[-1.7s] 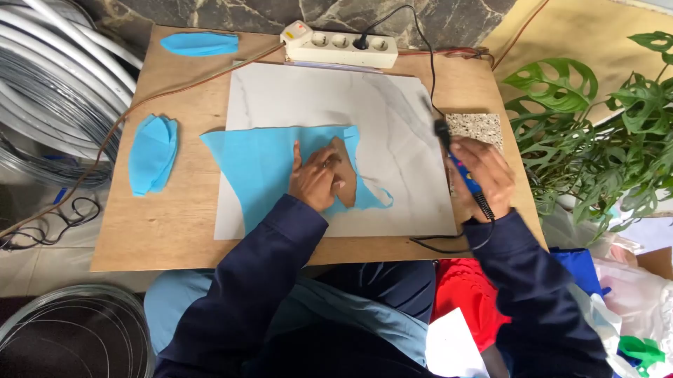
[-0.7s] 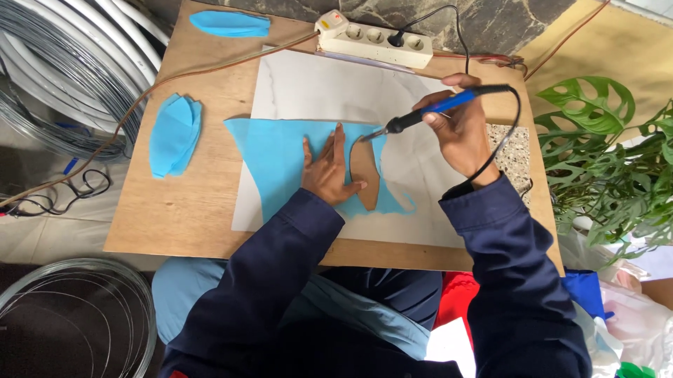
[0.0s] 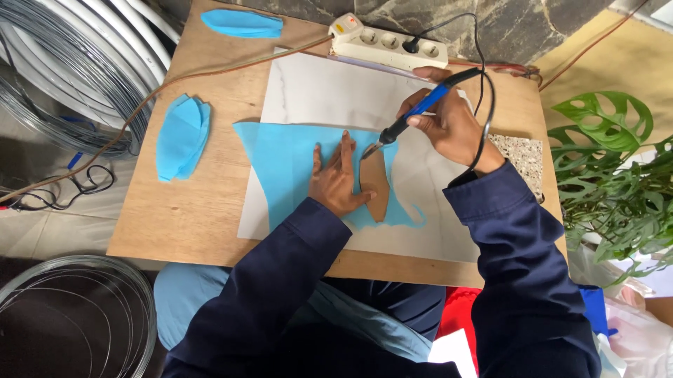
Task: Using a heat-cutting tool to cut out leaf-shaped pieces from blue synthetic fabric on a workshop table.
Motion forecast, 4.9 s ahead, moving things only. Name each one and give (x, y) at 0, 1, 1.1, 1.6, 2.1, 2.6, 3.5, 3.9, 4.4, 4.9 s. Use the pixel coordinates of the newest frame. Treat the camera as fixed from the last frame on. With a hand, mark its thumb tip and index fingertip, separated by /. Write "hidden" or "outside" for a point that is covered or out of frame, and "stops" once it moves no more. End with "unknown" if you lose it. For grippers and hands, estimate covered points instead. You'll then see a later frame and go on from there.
blue and black soldering iron: (419, 109) (401, 132) (393, 132) (380, 132) (375, 142) (368, 158) (374, 179) (380, 185) (379, 178) (375, 165)
right hand: (407, 114)/(411, 80) (389, 134)/(403, 101) (383, 134)/(396, 102) (373, 133)/(381, 105) (367, 143)/(373, 114) (361, 158)/(366, 131) (365, 180)/(370, 151) (371, 185)/(378, 157) (370, 178)/(378, 151) (366, 165)/(374, 138)

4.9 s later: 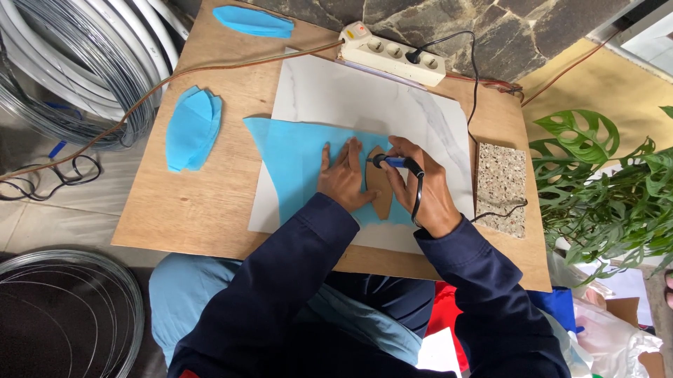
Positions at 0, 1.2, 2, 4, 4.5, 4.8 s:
blue and black soldering iron: (393, 162) (397, 148) (402, 178) (504, 204) stops
left hand: (373, 190)/(356, 138) (376, 193)/(357, 139) (374, 192)/(357, 139) (377, 192)/(357, 137) (369, 203)/(360, 158) (357, 177)/(354, 142)
right hand: (384, 162)/(395, 137) (387, 147)/(399, 123) (391, 180)/(403, 152) (527, 283)/(538, 261) (377, 196)/(374, 184) (377, 195)/(373, 184)

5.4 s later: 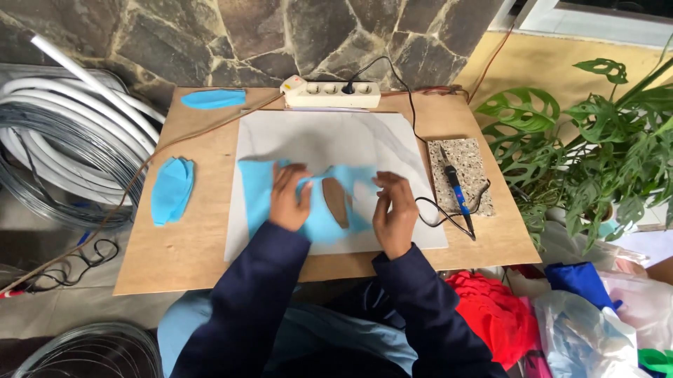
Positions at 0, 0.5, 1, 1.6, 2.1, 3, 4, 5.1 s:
brown cardboard leaf template: (335, 202) (335, 191) (335, 189) (299, 306) (342, 321) (360, 207) stops
blue fabric sheet: (276, 194) (250, 196) (255, 196) (261, 195) stops
single blue fabric leaf: hidden hidden hidden (268, 227) (149, 188) hidden hidden hidden
stack of blue fabric leaves: (172, 190) (172, 190) (172, 190) (172, 190) (172, 190) (176, 175) (264, 234) (295, 249)
left hand: (309, 180)/(309, 177) (261, 163)/(257, 156) (288, 163)/(296, 157) (243, 225)/(241, 215) (134, 172)/(140, 166) (197, 186)/(142, 172) (262, 244)/(257, 241) (288, 255)/(278, 266)
right hand: (386, 191)/(369, 185) (327, 200)/(352, 180) (355, 192)/(355, 192) (325, 305)/(318, 306) (360, 316)/(358, 320) (366, 206)/(380, 190) (308, 255)/(293, 233) (313, 252)/(321, 241)

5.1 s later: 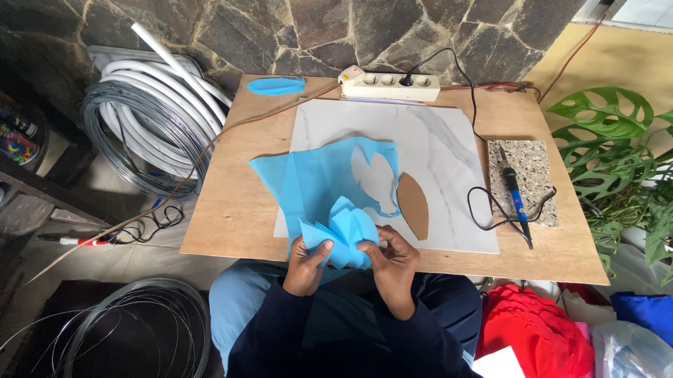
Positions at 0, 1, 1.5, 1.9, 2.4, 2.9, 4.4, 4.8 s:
brown cardboard leaf template: (413, 206) (413, 206) (413, 206) (413, 206) (413, 206) (413, 206) (445, 212) (451, 211)
blue fabric sheet: (313, 184) (313, 184) (313, 184) (313, 184) (313, 184) (313, 184) (318, 177) (360, 178)
stack of blue fabric leaves: (342, 235) (339, 226) (324, 238) (306, 232) (303, 216) (217, 82) (261, 106) (261, 106)
left hand: (334, 240)/(324, 249) (342, 240)/(330, 221) (326, 233)/(325, 215) (303, 221)/(307, 204) (291, 210)/(292, 200) (203, 86)/(197, 81) (340, 201)/(337, 167) (387, 201)/(385, 170)
right hand: (359, 240)/(368, 231) (356, 226)/(350, 215) (330, 239)/(334, 205) (323, 256)/(341, 209) (332, 226)/(342, 189) (372, 235)/(389, 201) (447, 225)/(452, 223) (461, 226)/(459, 215)

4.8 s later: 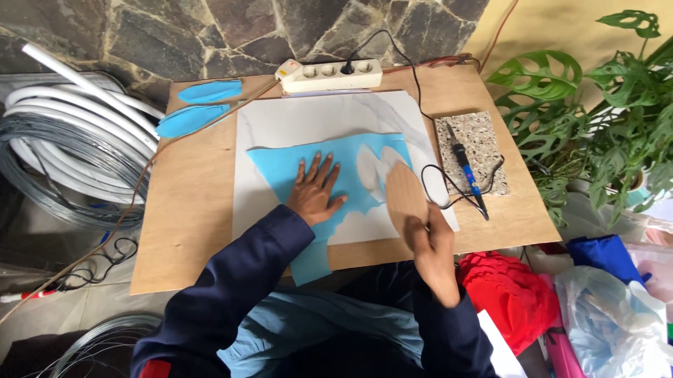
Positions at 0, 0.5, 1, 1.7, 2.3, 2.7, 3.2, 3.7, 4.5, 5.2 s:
blue and black soldering iron: (465, 166) (465, 166) (465, 166) (465, 166) (465, 166) (465, 166) (465, 166) (466, 168) (420, 160) (378, 153)
brown cardboard leaf template: (406, 202) (336, 182) stops
blue fabric sheet: (311, 183) (289, 182) stops
left hand: (346, 199)/(338, 167) (325, 196)/(322, 169) (339, 201)/(329, 172) (343, 203)/(328, 170) (342, 204)/(326, 171) (342, 203)/(327, 171) (344, 204)/(329, 172) (340, 203)/(327, 176) (341, 201)/(332, 180) (344, 200)/(332, 180)
right hand: (416, 216)/(414, 205) (342, 187)/(350, 176) (373, 199)/(367, 189) (354, 215)/(356, 200) (349, 216)/(351, 204) (348, 215)/(351, 205) (361, 219)/(363, 208) (482, 168)/(479, 170) unknown

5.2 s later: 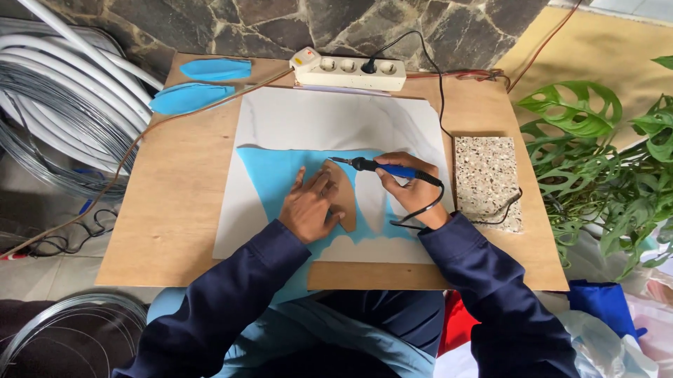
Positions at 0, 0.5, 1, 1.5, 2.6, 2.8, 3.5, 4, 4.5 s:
blue and black soldering iron: (389, 169) (386, 167) (384, 168) (388, 179) (398, 233) (398, 241) (389, 269) (390, 283) (402, 208)
right hand: (380, 168)/(378, 159) (377, 164)/(376, 160) (375, 165)/(374, 161) (380, 175)/(379, 171) (390, 230)/(389, 226) (391, 237)/(389, 233) (384, 268)/(378, 257) (380, 281)/(375, 269) (392, 207)/(393, 202)

